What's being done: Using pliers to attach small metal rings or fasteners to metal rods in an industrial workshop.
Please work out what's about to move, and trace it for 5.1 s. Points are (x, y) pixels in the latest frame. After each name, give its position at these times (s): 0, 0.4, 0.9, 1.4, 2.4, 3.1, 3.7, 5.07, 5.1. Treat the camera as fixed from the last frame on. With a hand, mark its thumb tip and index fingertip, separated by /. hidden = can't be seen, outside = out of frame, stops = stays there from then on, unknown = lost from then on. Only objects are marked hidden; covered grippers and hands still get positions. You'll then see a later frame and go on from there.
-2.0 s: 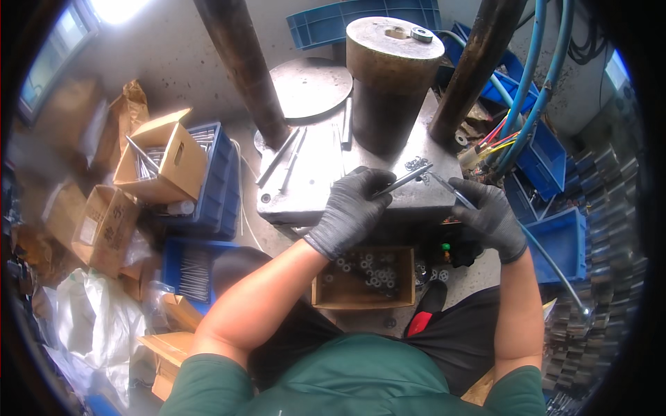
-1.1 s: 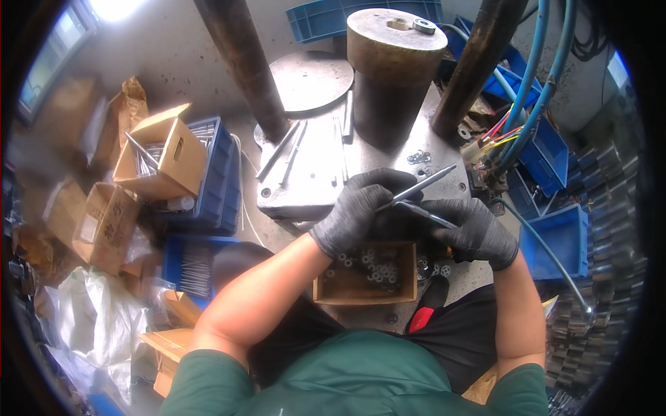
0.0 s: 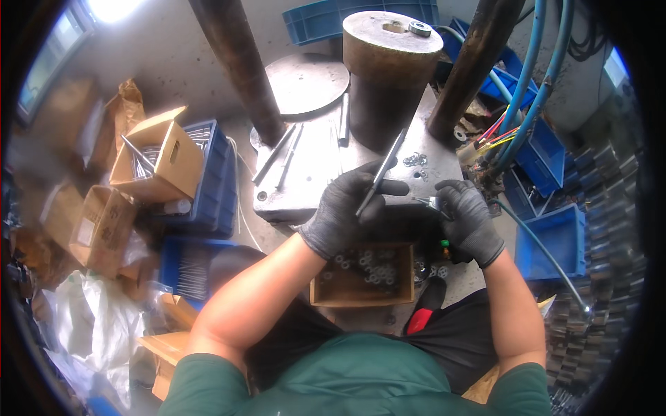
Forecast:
metal snap-ring pliers: (435, 204) (437, 203) (442, 201) (445, 186) (418, 193) (444, 187) (457, 196) (434, 211) (434, 208)
steel rod: (382, 172) (370, 156) (374, 169) (402, 182) (357, 166) (386, 170) (400, 189) (400, 182) (396, 177)
left hand: (370, 174)/(389, 161) (382, 179)/(388, 155) (387, 191)/(392, 176) (415, 204)/(415, 200) (381, 174)/(383, 182) (387, 177)/(392, 166) (386, 195)/(392, 177) (393, 182)/(403, 183) (392, 181)/(400, 180)
right hand: (444, 214)/(440, 201) (445, 207)/(442, 193) (442, 207)/(443, 201) (423, 209)/(425, 198) (442, 214)/(429, 182) (450, 201)/(443, 176) (462, 211)/(456, 185) (435, 239)/(421, 215) (437, 237)/(426, 218)

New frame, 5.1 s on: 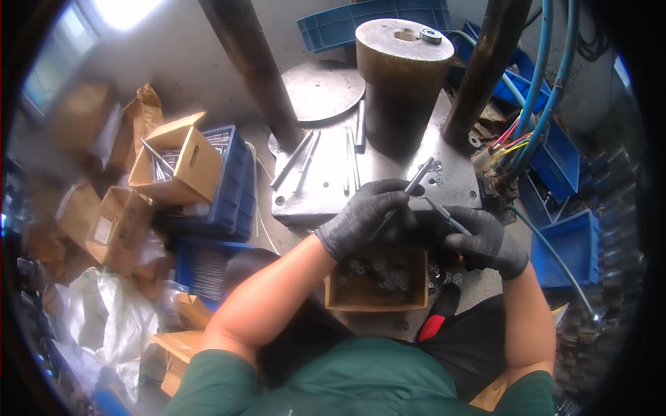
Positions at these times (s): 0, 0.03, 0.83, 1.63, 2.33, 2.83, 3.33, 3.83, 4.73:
metal snap-ring pliers: (447, 216) (448, 214) (468, 189) (448, 207) (481, 186) (456, 192) (438, 198) (428, 197) (467, 192)
steel rod: (409, 188) (405, 184) (316, 151) (308, 163) stops
steel rod: (347, 160) (347, 160) (347, 160) (334, 146) (360, 144) (427, 185) (376, 161) (380, 166) (415, 183)
left hand: (407, 188)/(418, 189) (406, 187)/(415, 185) (311, 159)/(309, 145) (339, 163)/(331, 146) (370, 165)/(372, 152) (434, 207)/(431, 199) (396, 170)/(398, 177) (401, 180)/(395, 186) (402, 196)/(400, 185)
right hand: (448, 244)/(435, 221) (450, 242)/(439, 223) (467, 213)/(462, 198) (455, 208)/(453, 198) (465, 200)/(463, 192) (440, 204)/(428, 197) (447, 226)/(444, 184) (453, 222)/(438, 187) (469, 210)/(467, 183)

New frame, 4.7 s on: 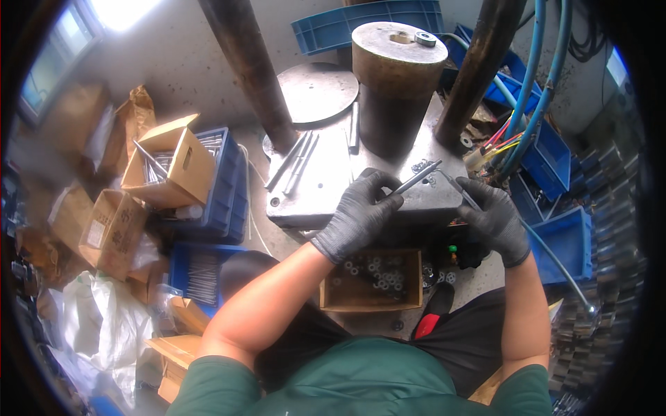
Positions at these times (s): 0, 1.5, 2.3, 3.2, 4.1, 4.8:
metal snap-ring pliers: (461, 191) (422, 219) (439, 205) (443, 207) (456, 190) (427, 202)
steel rod: (410, 183) (411, 189) (392, 159) (383, 162) (416, 185) (376, 170)
left hand: (397, 196)/(394, 186) (392, 195)/(410, 185) (385, 182)/(384, 154) (378, 181)/(396, 161) (422, 207)/(423, 208) (393, 188)/(394, 194)
right hand: (463, 209)/(461, 183) (430, 240)/(421, 211) (454, 214)/(445, 197) (451, 209)/(452, 201) (432, 210)/(433, 199) (451, 219)/(435, 191)

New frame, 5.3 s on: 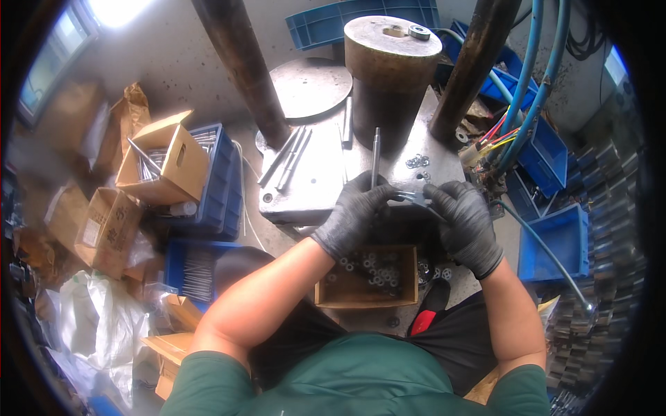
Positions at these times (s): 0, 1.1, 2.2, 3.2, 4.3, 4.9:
metal snap-ring pliers: (421, 201) (455, 208) (431, 216) (453, 191) (443, 185) (425, 162)
steel rod: (376, 166) (409, 198) (400, 209) (389, 197) (311, 142) (301, 160)
steel rod: (343, 163) (343, 163) (343, 163) (343, 163) (343, 163) (331, 136)
left hand: (391, 184)/(390, 189) (401, 203)/(403, 186) (399, 197)/(413, 195) (383, 187)/(401, 194) (312, 161)/(307, 156) (342, 162)/(334, 139)
right hand: (447, 213)/(429, 189) (460, 224)/(452, 200) (440, 233)/(428, 203) (456, 217)/(443, 210) (446, 197)/(446, 186) (433, 173)/(434, 165)

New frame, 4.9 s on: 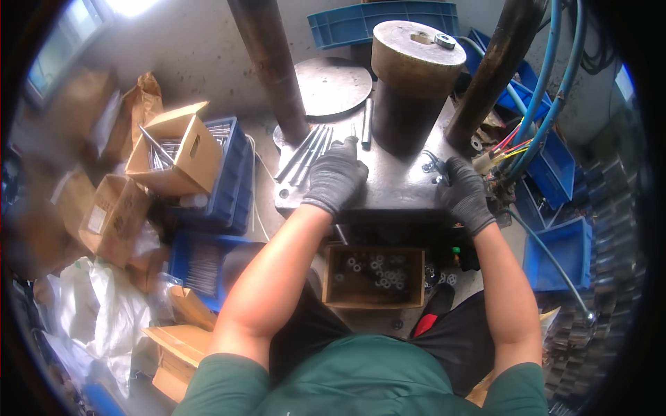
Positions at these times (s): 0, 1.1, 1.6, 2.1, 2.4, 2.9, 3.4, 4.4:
metal snap-ring pliers: (439, 167) (467, 172) (457, 185) (455, 184) (453, 192) (458, 175) (470, 163) (429, 197)
steel rod: (353, 135) (424, 170) (422, 170) (419, 175) (415, 174) (390, 165) (387, 166) (386, 171)
left hand: (359, 162)/(351, 140) (438, 190)/(434, 186) (426, 196)/(429, 191) (431, 199)/(427, 199) (427, 197)/(426, 201) (408, 182)/(410, 187) (406, 183)/(407, 182) (399, 182)/(399, 184)
right hand: (447, 179)/(447, 170) (444, 192)/(448, 182) (435, 196)/(440, 191) (435, 194)/(440, 189) (436, 198)/(440, 192) (449, 176)/(453, 174) (463, 184)/(466, 156) (453, 209)/(439, 188)

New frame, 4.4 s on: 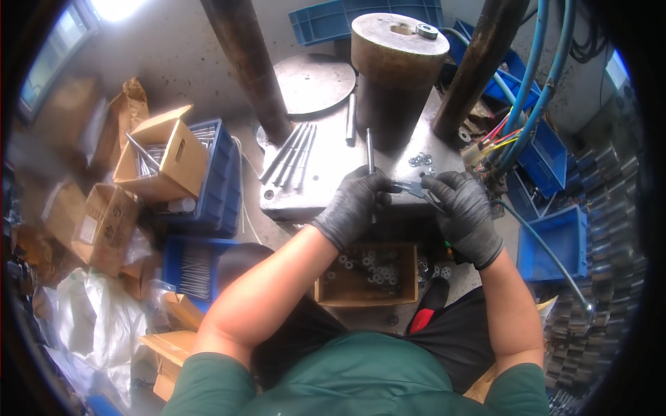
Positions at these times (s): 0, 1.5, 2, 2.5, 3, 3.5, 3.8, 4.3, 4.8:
metal snap-ring pliers: (418, 191) (435, 209) (423, 212) (424, 210) (420, 212) (462, 176) (463, 172) (436, 172) (426, 203)
steel rod: (371, 166) (417, 186) (413, 182) (410, 179) (404, 175) (384, 142) (389, 141) (395, 150) (373, 165)
left hand: (387, 178)/(387, 179) (395, 186)/(400, 179) (384, 194)/(407, 179) (390, 189)/(406, 172) (384, 180)/(403, 171) (377, 162)/(381, 141) (374, 164)/(388, 143) (387, 183)/(394, 159) (381, 182)/(388, 163)
right hand: (443, 203)/(428, 181) (446, 227)/(435, 201) (434, 232)/(420, 207) (434, 228)/(423, 200) (431, 238)/(416, 213) (463, 202)/(457, 176) (462, 194)/(458, 175) (441, 180)/(442, 168) (432, 207)/(434, 199)

